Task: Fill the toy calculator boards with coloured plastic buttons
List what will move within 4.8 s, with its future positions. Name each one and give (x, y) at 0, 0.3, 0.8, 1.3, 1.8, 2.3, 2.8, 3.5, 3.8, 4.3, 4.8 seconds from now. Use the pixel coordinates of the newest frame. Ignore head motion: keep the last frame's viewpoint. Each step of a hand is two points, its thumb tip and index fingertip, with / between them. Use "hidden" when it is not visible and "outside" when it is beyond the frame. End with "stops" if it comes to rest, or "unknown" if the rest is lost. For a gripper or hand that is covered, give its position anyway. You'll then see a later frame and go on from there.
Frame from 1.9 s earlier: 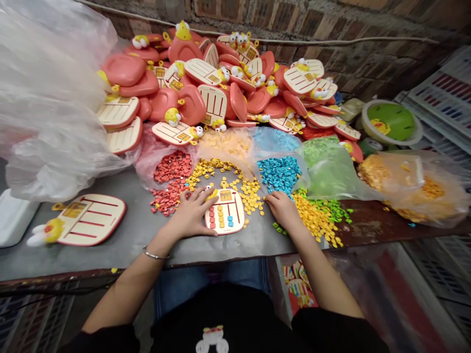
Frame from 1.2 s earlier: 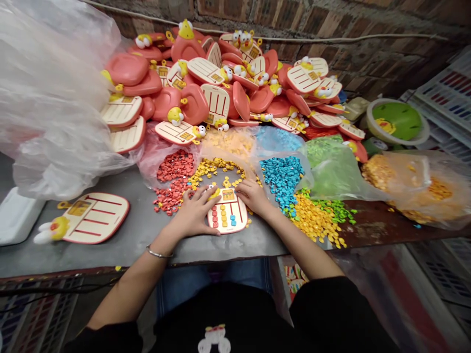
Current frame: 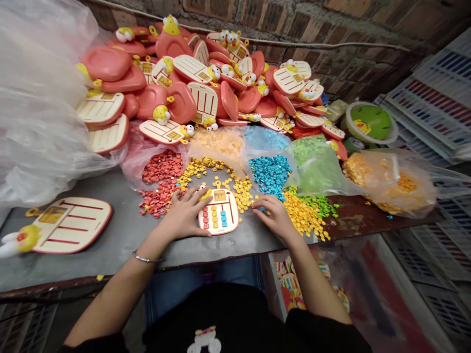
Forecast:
green plastic button: hidden hidden hidden hidden hidden (252, 204) (233, 220) stops
right hand: (252, 210)/(249, 211) (257, 207)/(253, 209) (228, 193)/(228, 198) (223, 204)/(223, 209) (274, 209)/(274, 211) (252, 206)/(247, 203) (241, 203)/(239, 205) (238, 196)/(234, 198) (232, 187)/(227, 188) (209, 180)/(204, 180) (227, 195)/(227, 199)

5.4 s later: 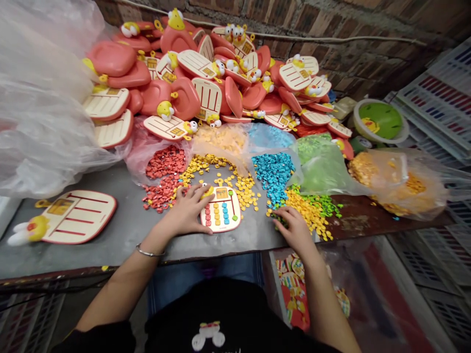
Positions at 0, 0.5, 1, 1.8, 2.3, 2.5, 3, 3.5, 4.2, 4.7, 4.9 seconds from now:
green plastic button: hidden (257, 198) (233, 210) (235, 214) stops
left hand: (213, 233)/(215, 195) (231, 240)/(233, 208) (225, 235)/(229, 202) (218, 222)/(216, 193) (216, 232)/(216, 195) stops
right hand: (276, 216)/(271, 213) (261, 200)/(254, 196) (233, 201)/(231, 205) (273, 228)/(269, 227) (228, 188)/(223, 187) (229, 194)/(227, 189) (217, 171)/(217, 173) (254, 213)/(253, 215) (259, 233)/(251, 225) (256, 220)/(252, 222) (241, 195)/(238, 197)

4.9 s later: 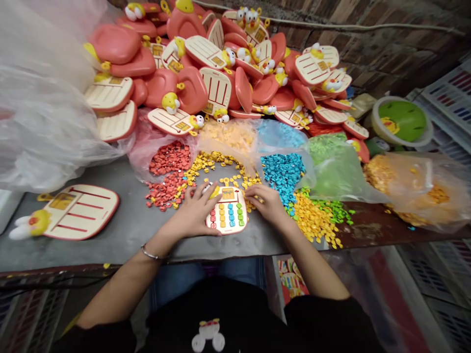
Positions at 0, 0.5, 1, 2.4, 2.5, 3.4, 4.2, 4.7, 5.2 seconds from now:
right hand: (248, 197)/(245, 199) (237, 192)/(236, 194) (251, 202)/(249, 201) (243, 199)/(239, 199) (240, 194)/(237, 195) (237, 190)/(235, 194) (235, 187)/(235, 186) (236, 191)/(233, 183) (227, 213)/(221, 202)

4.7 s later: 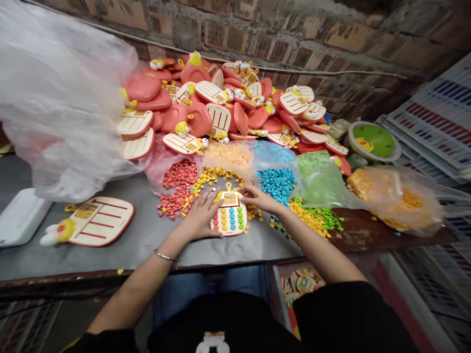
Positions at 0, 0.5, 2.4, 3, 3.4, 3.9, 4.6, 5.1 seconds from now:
red and cream toy calculator board: (241, 119) (241, 119) (241, 119) (239, 116) (254, 150) (224, 219) (223, 220) (226, 216)
left hand: (222, 235)/(224, 201) (222, 207)/(229, 202) (205, 208)/(208, 204) (205, 208)/(207, 205) (203, 206)/(205, 203) (207, 213)/(209, 204) (218, 243)/(216, 209) (217, 242)/(215, 204)
right hand: (237, 201)/(234, 194) (232, 216)/(227, 207) unknown

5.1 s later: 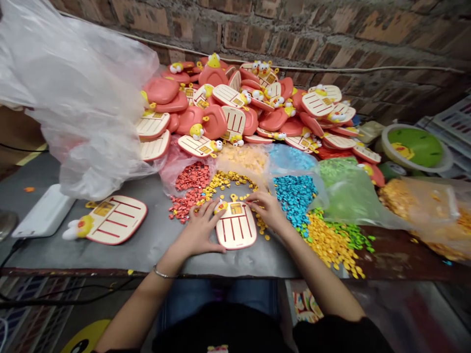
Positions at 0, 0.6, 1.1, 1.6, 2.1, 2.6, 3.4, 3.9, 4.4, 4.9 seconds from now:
red plastic button: hidden (231, 216) (230, 240) stops
red plastic button: hidden hidden hidden hidden hidden (226, 218) (231, 234) stops
right hand: (247, 201)/(244, 202) (234, 218)/(229, 210) (220, 198)/(219, 198) (224, 191)/(220, 192) (245, 204)/(245, 205) (226, 221)/(230, 223) unknown

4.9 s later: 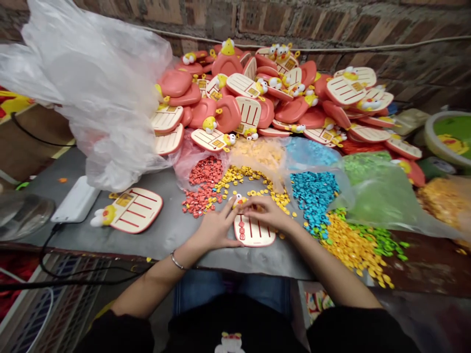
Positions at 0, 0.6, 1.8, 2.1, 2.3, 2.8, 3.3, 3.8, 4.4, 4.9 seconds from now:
yellow plastic button: hidden hidden hidden hidden hidden hidden hidden hidden (248, 215) (249, 235)
left hand: (242, 243)/(240, 205) (243, 243)/(239, 207) (231, 217)/(228, 200) (250, 240)/(245, 203) (249, 241)/(245, 201) (245, 242)/(244, 201) (243, 243)/(245, 210) (244, 244)/(247, 212) (243, 244)/(245, 212) (242, 241)/(244, 210)
right hand: (240, 214)/(237, 211) (224, 192)/(222, 195) (244, 203)/(239, 204) (266, 199)/(261, 200) (267, 206)/(260, 200) (247, 215)/(242, 208) (248, 179)/(244, 181) (268, 205)/(265, 208) (252, 217)/(248, 214) (266, 198)/(261, 199)

